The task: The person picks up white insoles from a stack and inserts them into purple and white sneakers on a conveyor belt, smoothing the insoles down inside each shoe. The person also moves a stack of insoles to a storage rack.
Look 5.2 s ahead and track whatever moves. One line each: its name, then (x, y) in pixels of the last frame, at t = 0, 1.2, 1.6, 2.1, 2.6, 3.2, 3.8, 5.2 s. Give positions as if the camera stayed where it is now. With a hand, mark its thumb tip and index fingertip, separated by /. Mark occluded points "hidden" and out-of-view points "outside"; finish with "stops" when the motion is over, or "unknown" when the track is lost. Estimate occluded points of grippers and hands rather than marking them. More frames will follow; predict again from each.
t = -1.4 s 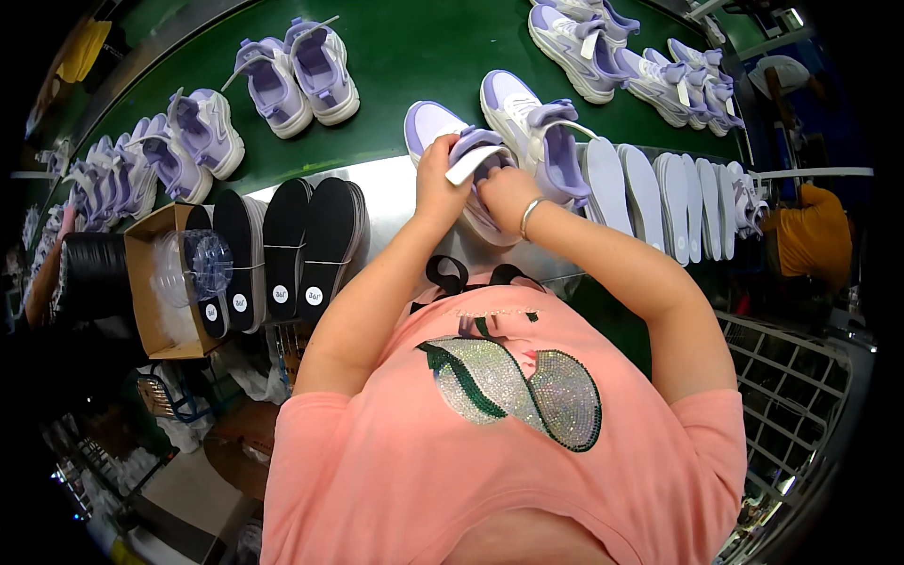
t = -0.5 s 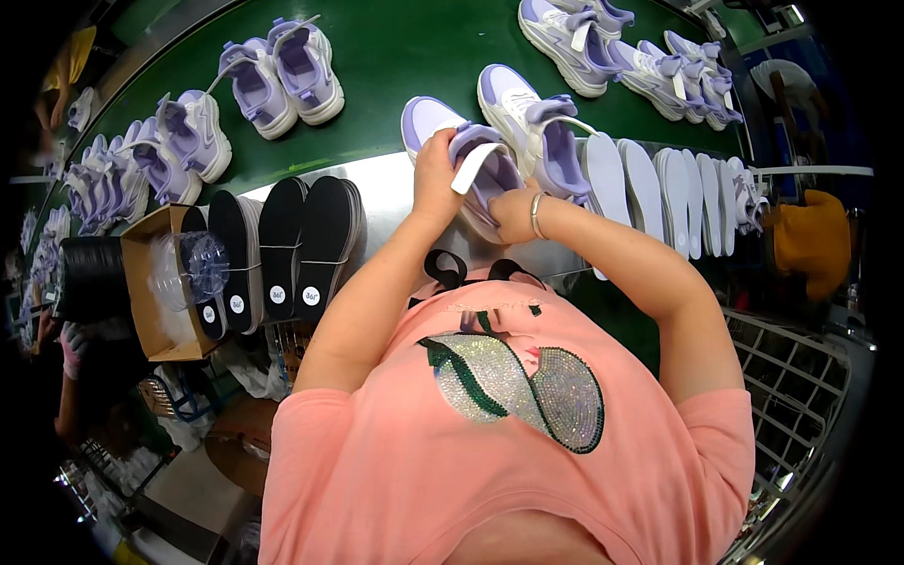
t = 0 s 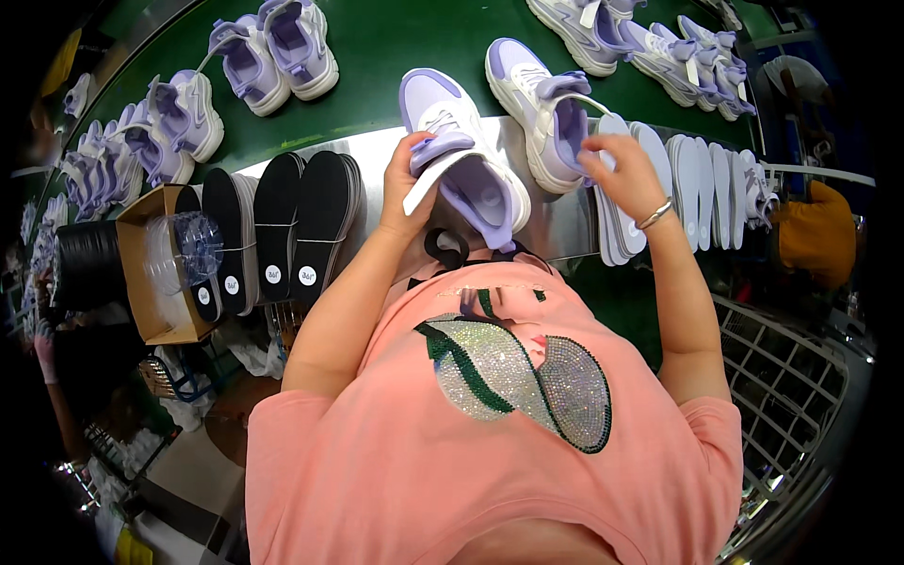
purple and white sneaker: (460, 153) (454, 143) (431, 156) (444, 139) stops
purple and white sneaker: (540, 116) (540, 116) (540, 116) (537, 142) (538, 145) (534, 141) (534, 140) (548, 148)
white insole: (480, 191) hidden (440, 188) hidden hidden hidden hidden hidden
white insole: (653, 158) (653, 158) (653, 158) (653, 158) (671, 163) (572, 169) hidden (573, 173)
left hand: (450, 160)/(437, 138) (471, 160)/(451, 131) (425, 148)/(410, 114) (542, 135)/(550, 92) (535, 110)/(522, 92) (540, 118)/(527, 105) (544, 122)/(531, 109) (549, 96)/(534, 118)
right hand: (582, 164)/(582, 146) (455, 197)/(439, 177) (520, 179)/(518, 166) (619, 178)/(632, 162) (664, 180)/(676, 179) (581, 198)/(592, 177) (560, 179)/(558, 175) (578, 126)/(573, 126)

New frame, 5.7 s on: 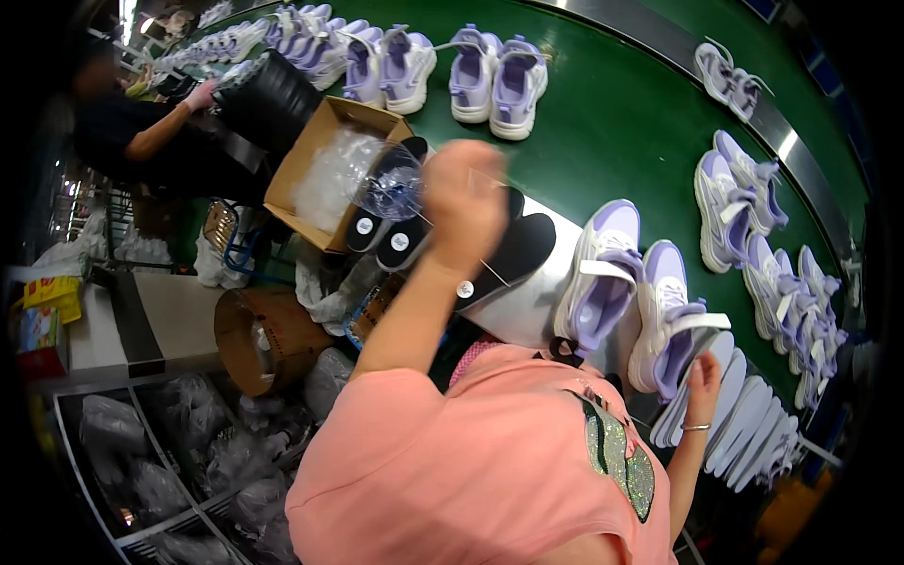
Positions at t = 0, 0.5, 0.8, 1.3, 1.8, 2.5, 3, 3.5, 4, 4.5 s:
purple and white sneaker: (599, 275) (603, 252) (610, 169) (569, 108) stops
purple and white sneaker: (664, 318) (639, 287) (651, 221) (611, 133) stops
purple and white sneaker: (720, 212) (720, 212) (720, 212) (720, 212) (707, 160) (657, 283) (649, 288) stops
purple and white sneaker: (751, 181) (751, 181) (751, 181) (751, 181) (749, 172) (692, 319) stops
white insole: (655, 333) (640, 314) (645, 235) (626, 134) (626, 134) hidden hidden hidden hidden hidden
white insole: (706, 378) (706, 378) (706, 378) (706, 378) (706, 378) (717, 377) (751, 366) (660, 305) (663, 310) hidden
left hand: (501, 173)/(500, 162) (621, 330)/(636, 267) (626, 218)/(644, 169) (626, 238)/(629, 210) (637, 249)/(634, 229) (654, 287)/(659, 258) (668, 262)/(662, 256) (661, 289)/(663, 269) (659, 291)/(661, 274) (663, 300)/(665, 278)
right hand: (694, 365)/(699, 353) (635, 339)/(643, 330) (689, 309)/(706, 291) (744, 223)/(746, 212) (727, 193)/(729, 186) (704, 380)/(713, 376) (723, 386)/(730, 391) (646, 325)/(651, 325) (650, 341)/(651, 336) (646, 326)/(642, 295)

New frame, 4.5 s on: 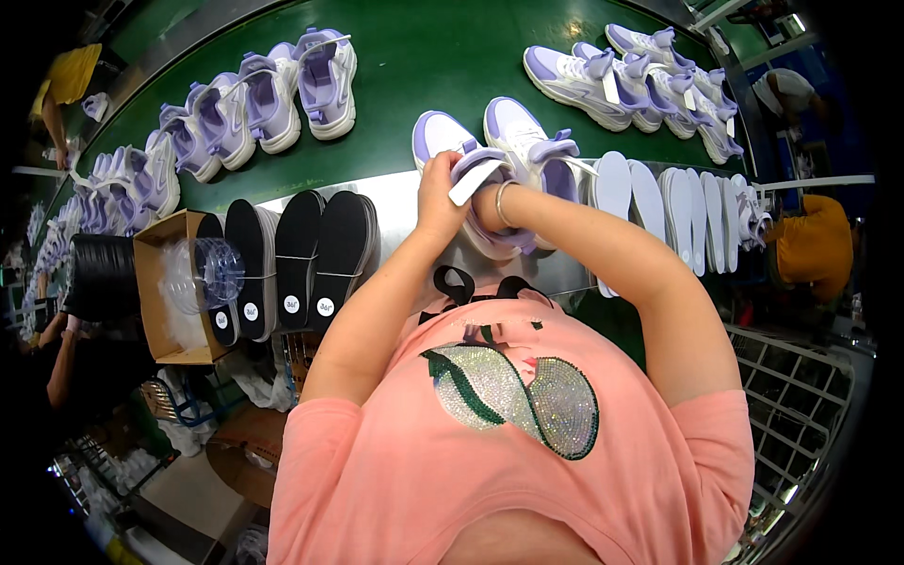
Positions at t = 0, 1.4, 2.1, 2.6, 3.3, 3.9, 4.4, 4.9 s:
purple and white sneaker: (459, 172) (445, 173) (445, 173) (445, 173) (445, 173) (445, 173) (457, 157) (380, 77)
purple and white sneaker: (534, 160) (534, 160) (542, 188) (538, 185) (530, 182) (531, 181) (512, 172) (437, 68)
white insole: (647, 205) (649, 206) (596, 231) (573, 200) (571, 197) (570, 195) hidden hidden
left hand: (475, 176)/(461, 156) (562, 166)/(555, 112) (554, 155)/(537, 136) (547, 158)/(534, 143) (542, 158)/(529, 140) (546, 160)/(533, 139) (521, 192)/(497, 136) (557, 11)/outside
right hand: (479, 212)/(457, 187) (643, 235)/(660, 224) (592, 232)/(594, 237) (587, 235)/(590, 228) (524, 202)/(518, 190) (581, 245)/(577, 238) (521, 250)/(521, 233) (614, 125)/(618, 104)

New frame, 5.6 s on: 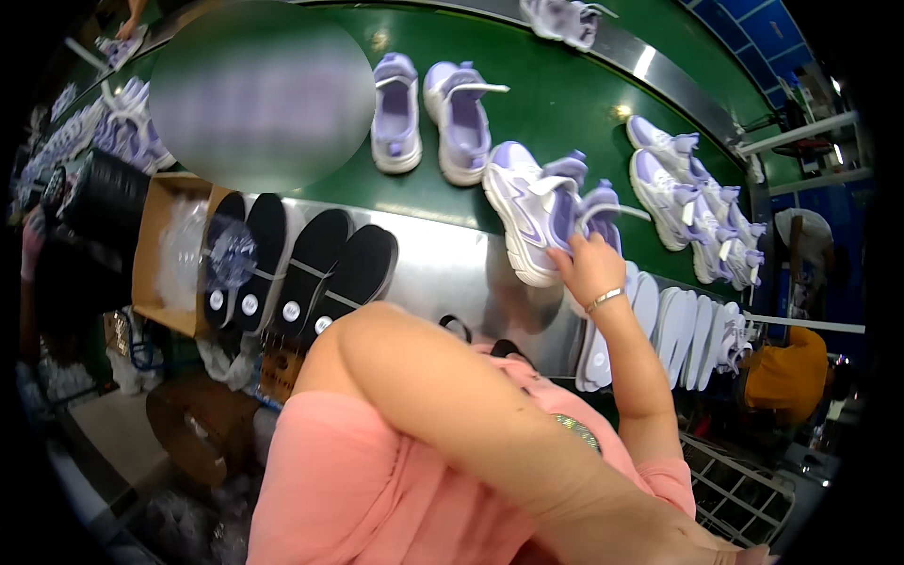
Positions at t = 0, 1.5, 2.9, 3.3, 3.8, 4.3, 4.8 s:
purple and white sneaker: (528, 212) (511, 246) (519, 255) (524, 258) (528, 271) (529, 245) (523, 242)
purple and white sneaker: (599, 219) (606, 279) stops
white insole: hidden (536, 270) hidden (545, 289) (546, 305) hidden hidden
right hand: (554, 257)/(573, 253) (528, 300)/(536, 292) (532, 309)/(524, 294) (536, 335)/(539, 322) (563, 255)/(563, 241) (608, 298)/(606, 299) (624, 309)/(631, 294)

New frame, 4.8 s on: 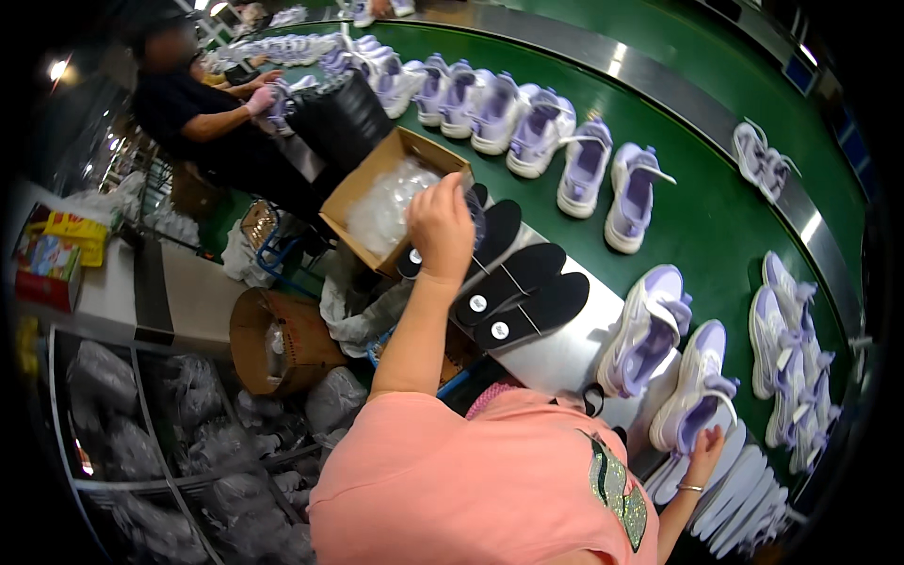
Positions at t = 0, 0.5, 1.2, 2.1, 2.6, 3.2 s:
white insole: hidden hidden (721, 464) (695, 426) (695, 421) (696, 414)
left hand: (472, 198)/(463, 182) (700, 389)/(711, 374) (711, 358)/(701, 354) (701, 373)/(702, 357) (704, 373)/(702, 357) (709, 378)/(705, 361)
right hand: (702, 433)/(715, 424) (675, 427)/(688, 407) (704, 474)/(712, 483) (684, 464)/(692, 459) (671, 421)/(672, 419) (671, 448)/(674, 441)

